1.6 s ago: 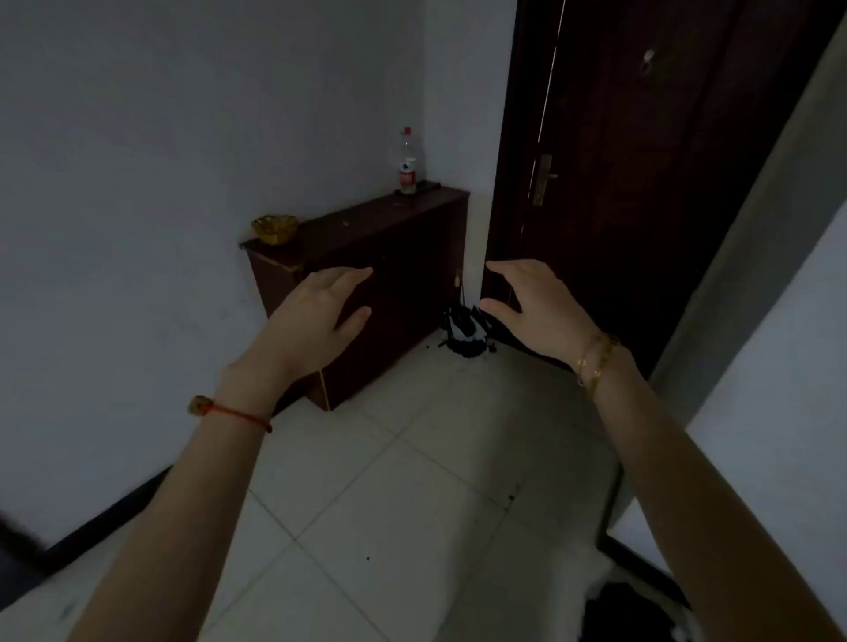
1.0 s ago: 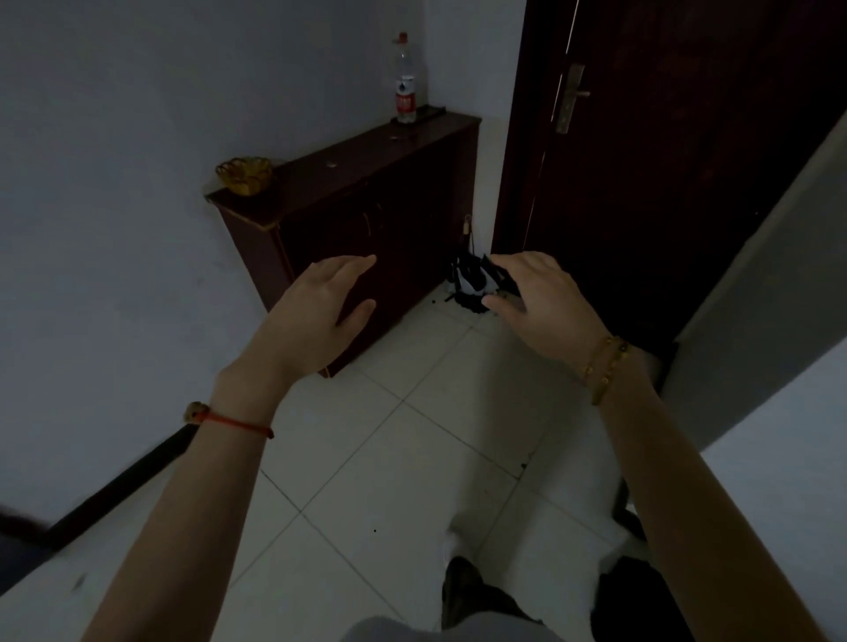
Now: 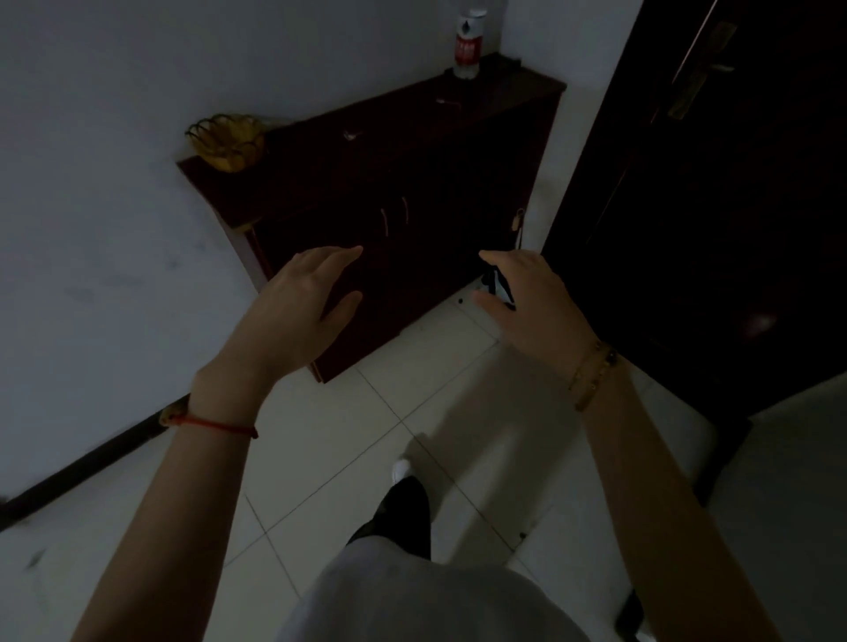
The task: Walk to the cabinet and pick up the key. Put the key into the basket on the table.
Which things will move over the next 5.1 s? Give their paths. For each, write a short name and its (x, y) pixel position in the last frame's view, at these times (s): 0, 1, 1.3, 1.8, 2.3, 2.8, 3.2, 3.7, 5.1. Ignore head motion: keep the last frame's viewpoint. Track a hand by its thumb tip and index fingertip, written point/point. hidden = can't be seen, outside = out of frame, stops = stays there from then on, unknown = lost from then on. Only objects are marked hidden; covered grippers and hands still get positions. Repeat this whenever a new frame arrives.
silver key: (351, 135) (351, 135) (351, 135) (351, 135) (351, 135) (350, 138) (351, 143) (341, 117) (275, 118)
left hand: (357, 295)/(357, 244) (355, 132)/(352, 107) (364, 100)/(357, 80) (362, 96)/(350, 79) (346, 109)/(336, 99) (345, 137)/(339, 134) (346, 138)/(339, 137) (352, 110)/(350, 117) (281, 111)/(281, 109)
right hand: (474, 290)/(485, 253) (424, 128)/(427, 113) (418, 95)/(418, 83) (396, 79)/(388, 69) (370, 93)/(363, 88) (354, 126)/(343, 125) (349, 128)/(345, 130) (341, 98)/(342, 99) (278, 100)/(280, 107)

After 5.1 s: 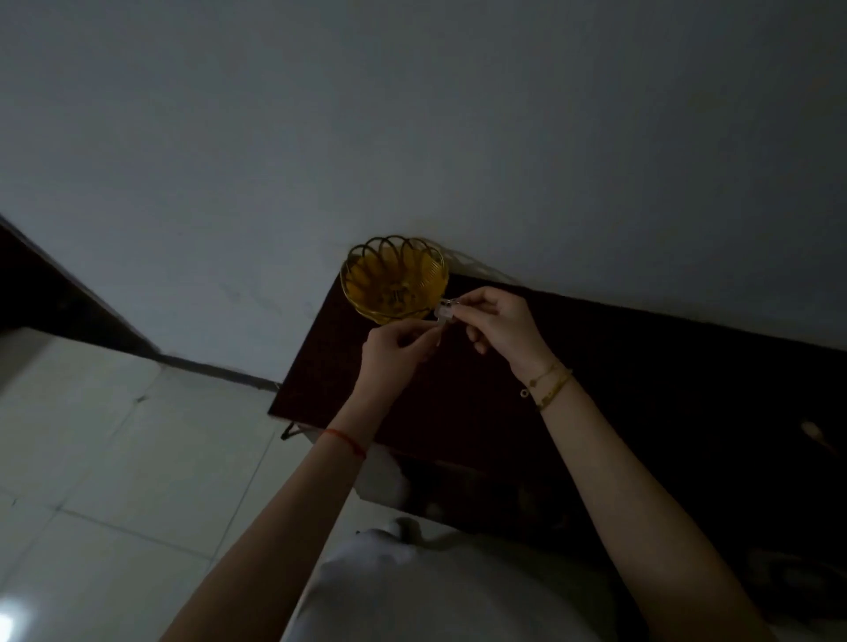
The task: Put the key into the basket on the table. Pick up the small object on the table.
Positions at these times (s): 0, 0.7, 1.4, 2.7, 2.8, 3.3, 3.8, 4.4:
silver key: (442, 316) (382, 273) (385, 297) stops
left hand: (437, 331)/(444, 326) (367, 276)/(368, 270) (353, 275)/(355, 269) (584, 398)/(593, 385) (623, 429)/(633, 415) (790, 546)/(796, 522) (816, 475)/(821, 459) (794, 429)/(798, 419)
right hand: (454, 309)/(457, 311) (385, 260)/(388, 263) (404, 267)/(399, 273) (679, 465)/(696, 443) (730, 505)/(748, 483) outside outside (846, 431)/(839, 420)

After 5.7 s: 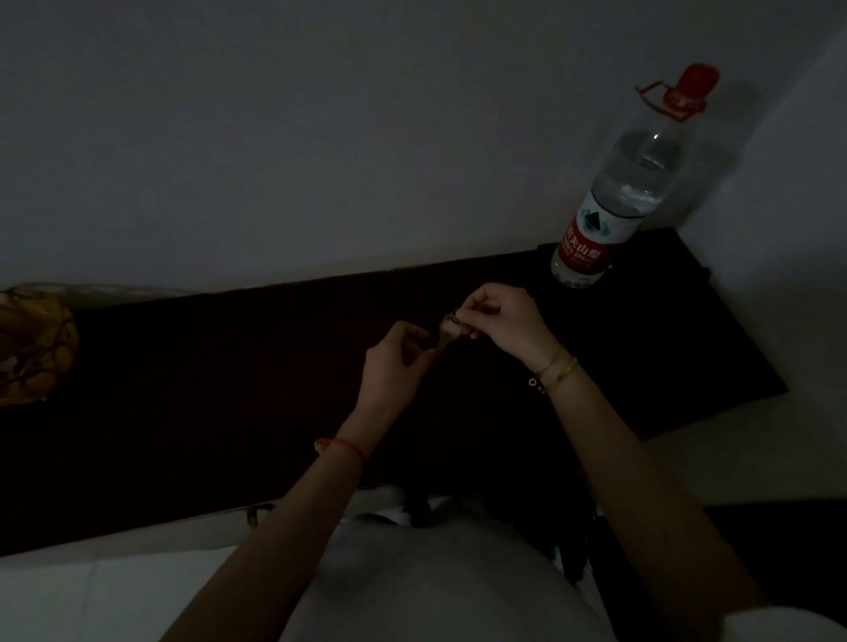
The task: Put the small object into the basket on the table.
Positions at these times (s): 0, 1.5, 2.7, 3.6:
brass key: (449, 331) (227, 434) outside (65, 359)
left hand: (433, 351)/(428, 337) (208, 475)/(221, 471) outside outside
right hand: (459, 314)/(464, 314) (203, 419)/(213, 415) outside (26, 330)/(35, 337)

